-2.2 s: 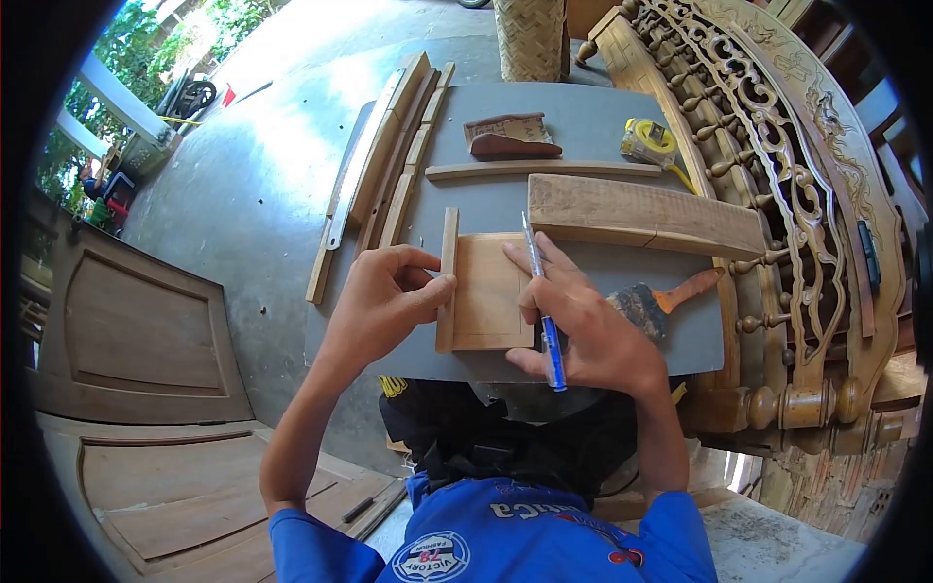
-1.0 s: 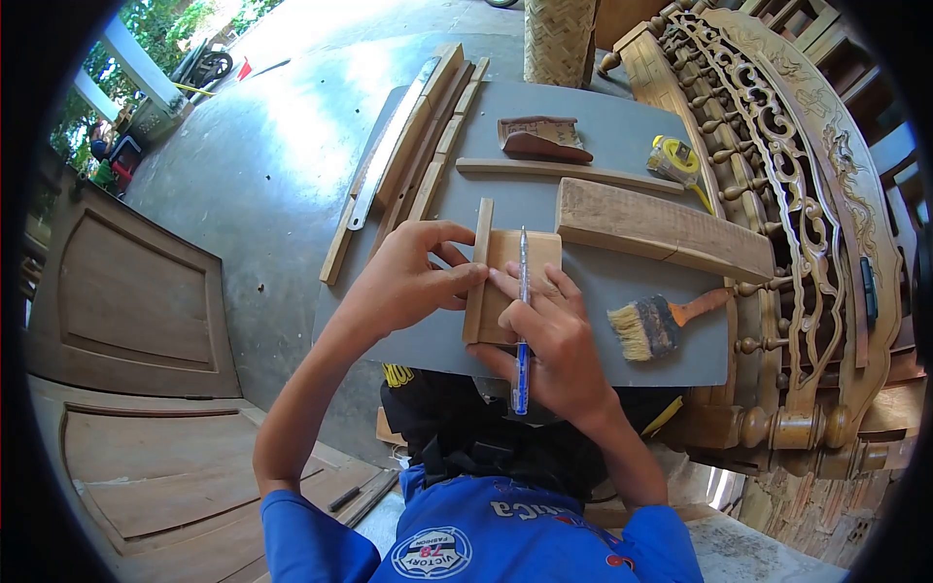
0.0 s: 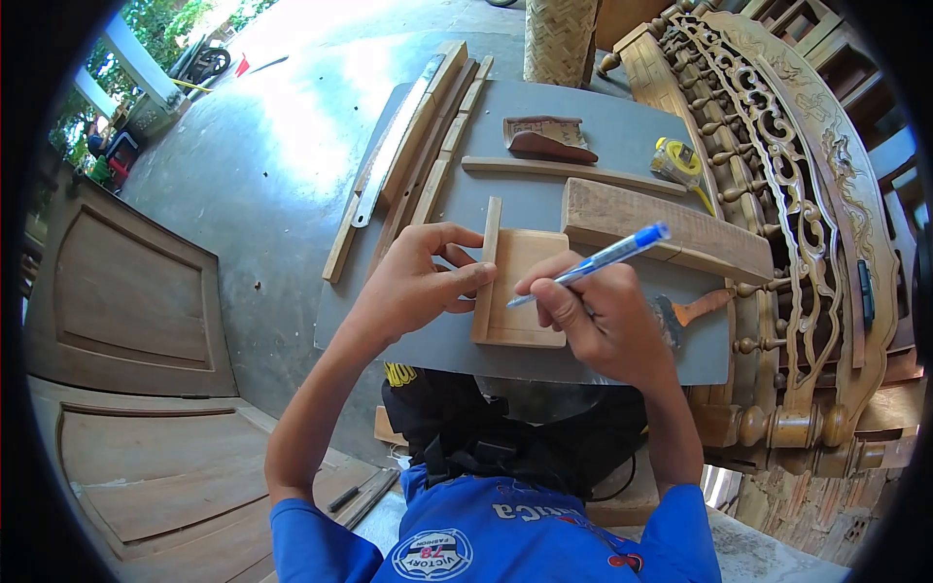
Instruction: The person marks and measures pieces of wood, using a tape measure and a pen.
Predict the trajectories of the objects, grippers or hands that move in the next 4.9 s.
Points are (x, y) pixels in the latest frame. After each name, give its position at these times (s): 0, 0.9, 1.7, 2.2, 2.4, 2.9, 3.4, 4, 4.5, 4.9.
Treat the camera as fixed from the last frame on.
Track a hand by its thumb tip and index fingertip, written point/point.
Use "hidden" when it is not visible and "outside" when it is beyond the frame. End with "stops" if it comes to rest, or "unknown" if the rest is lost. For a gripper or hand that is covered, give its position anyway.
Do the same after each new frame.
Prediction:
blue ballpoint pen: (588, 267) (557, 273) (551, 185) (541, 197) (547, 166) (538, 324) (588, 331) (587, 339) stops
short wooden strip: (487, 270) (487, 270) (487, 269) (487, 269) (488, 268) (453, 242) (474, 281) (489, 292) stops
small rectangular wooden board: (523, 289) (523, 289) (523, 289) (523, 289) (523, 289) (523, 285) (529, 321) stops
left hand: (498, 265)/(481, 246) (496, 266)/(481, 251) (496, 268)/(485, 253) (494, 267)/(487, 248) (495, 270)/(485, 250) (450, 251)/(446, 231) (476, 283)/(474, 261) (489, 294)/(482, 271) (494, 297)/(488, 271) (498, 296)/(490, 269)
right hand: (535, 289)/(529, 291) (506, 300)/(503, 298) (515, 219)/(511, 225) (513, 219)/(507, 227) (522, 194)/(514, 202) (468, 344)/(528, 304) (575, 383)/(582, 322) (573, 386)/(579, 329) stops

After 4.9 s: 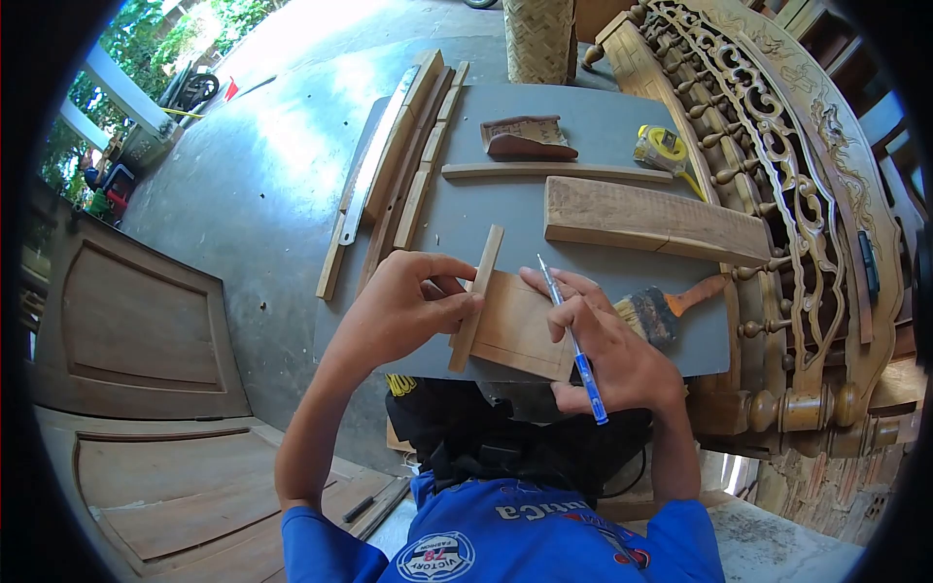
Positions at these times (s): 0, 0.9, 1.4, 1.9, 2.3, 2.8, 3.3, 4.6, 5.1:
blue ballpoint pen: (571, 338) (578, 330) (563, 323) (561, 321) (594, 261) (561, 259) (553, 262) (546, 310) (549, 296)
right hand: (558, 387)/(559, 331) (546, 372)/(550, 320) (525, 381)/(535, 301) (526, 379)/(532, 302) (534, 262)/(533, 252) (502, 270)/(504, 272) (493, 278)/(504, 280) (483, 334)/(491, 328) (489, 320)/(490, 321)

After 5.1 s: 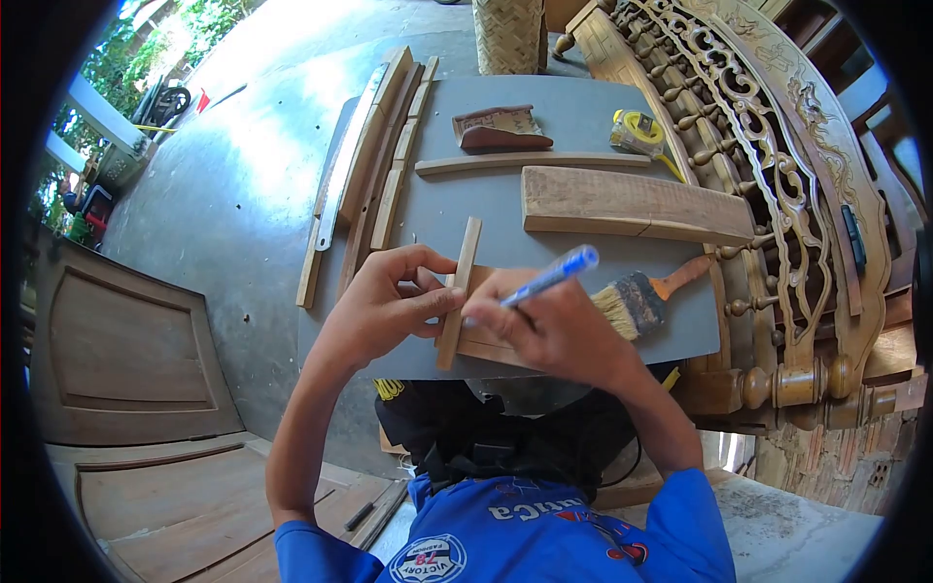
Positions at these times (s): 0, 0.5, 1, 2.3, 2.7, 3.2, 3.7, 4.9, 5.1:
blue ballpoint pen: (532, 289) (533, 274) (539, 232) (613, 243) (580, 248) (588, 246) (585, 259) (567, 282) (563, 285)
short wooden strip: (459, 293) (458, 292) (458, 293) (481, 274) stops
left hand: (463, 291)/(454, 275) (463, 292)/(455, 276) (466, 294)/(455, 279) (471, 277)/(487, 257) stops
right hand: (472, 318)/(473, 319) (473, 299)/(482, 300) (483, 248)/(491, 259) (552, 258)/(532, 242) (517, 267)/(518, 270) (528, 263)/(532, 268) (523, 271)/(531, 273) (507, 288)/(505, 280) (502, 292)/(498, 282)

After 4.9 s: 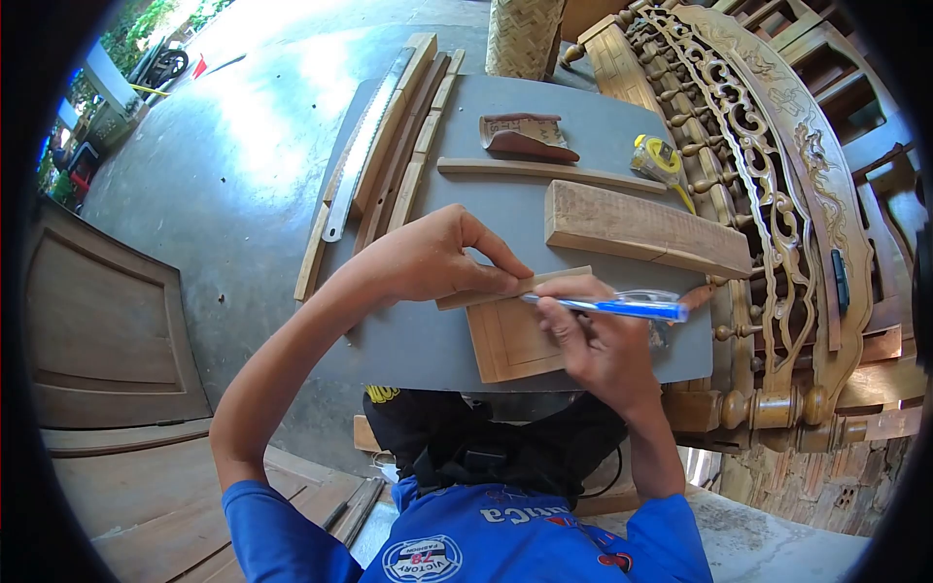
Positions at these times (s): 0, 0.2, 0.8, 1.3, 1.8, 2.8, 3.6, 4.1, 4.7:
blue ballpoint pen: (604, 306) (601, 309) (587, 305) (586, 302) (695, 287) (659, 296) (648, 282) (648, 277) (618, 267)
short wooden strip: (515, 287) (514, 288) (514, 287) (512, 288) (516, 287) (505, 307) (531, 327) (559, 326) (561, 328)
left hand: (507, 289)/(517, 274) (505, 289)/(515, 274) (510, 288)/(520, 275) (508, 289)/(519, 275) (509, 287)/(517, 275) (504, 313)/(516, 252) (499, 419)/(553, 276) (540, 410)/(567, 271) (545, 402)/(571, 280)
right hand: (543, 306)/(541, 297) (538, 310)/(534, 299) (525, 311)/(522, 300) (523, 309)/(522, 298) (659, 275)/(654, 254) (607, 300)/(601, 293) (601, 298)/(602, 291) (600, 295)/(602, 291) (593, 296)/(596, 285)

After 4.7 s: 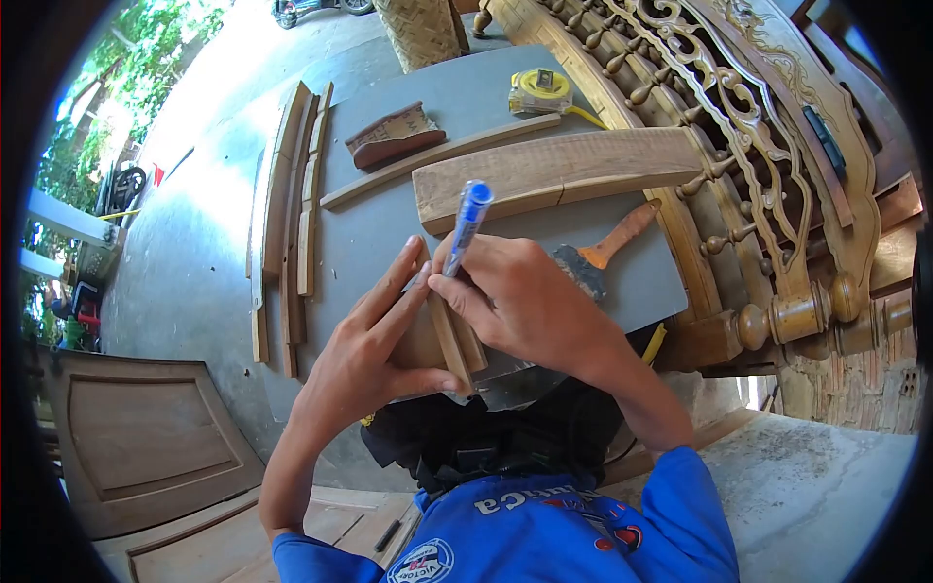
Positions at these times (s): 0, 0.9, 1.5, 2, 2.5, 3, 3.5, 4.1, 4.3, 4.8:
blue ballpoint pen: (461, 240) (440, 250) (450, 250) (451, 282) (460, 285) (602, 276) (516, 355) (584, 283) (577, 285) (587, 282)
short wooden strip: (442, 321) (442, 324) (444, 322) (443, 322) (445, 324) (450, 315) (363, 254) stops
small rectangular wooden board: (423, 337) (423, 337) (423, 337) (423, 337) (423, 337) (423, 337) (409, 338) (422, 316) (420, 315) (407, 298)
left hand: (456, 398)/(434, 269) (459, 393)/(436, 277) (455, 390)/(438, 267) (454, 392)/(438, 267) (452, 389)/(437, 266) (431, 347)/(446, 294) (330, 278)/(340, 243) (439, 367)/(401, 280) (433, 362)/(372, 278) (423, 354)/(354, 274)
right hand: (437, 283)/(443, 268) (437, 289)/(449, 269) (442, 315)/(456, 295) (456, 343)/(457, 308) (460, 351)/(460, 325) (517, 301)/(519, 290) (475, 384)/(467, 324) (541, 290)/(546, 239) (537, 296)/(544, 246) (549, 275)/(553, 240)

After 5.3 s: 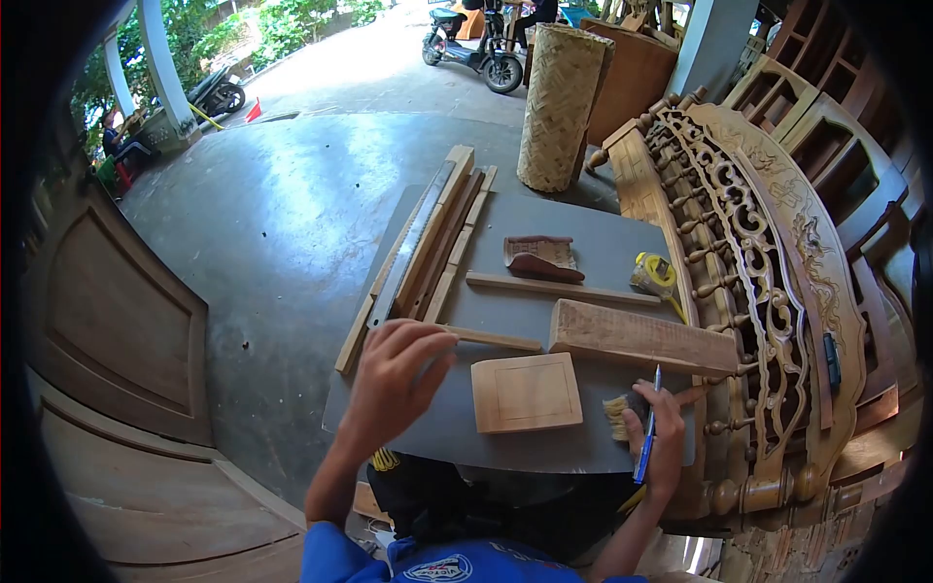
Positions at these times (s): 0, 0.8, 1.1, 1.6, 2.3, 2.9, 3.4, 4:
blue ballpoint pen: (650, 424) (650, 424) (650, 424) hidden hidden (651, 423) (648, 437) (553, 467)
long wooden strip: (564, 290) (577, 276) (545, 300) (528, 343) (492, 379) (487, 393) (506, 390) (523, 387)
left hand: (453, 365)/(451, 340) (498, 284)/(504, 269) (454, 375)/(465, 350) (471, 407)/(470, 385) (499, 411)/(506, 365) (499, 438)/(498, 383) (499, 435)/(499, 376) (498, 433)/(498, 373)

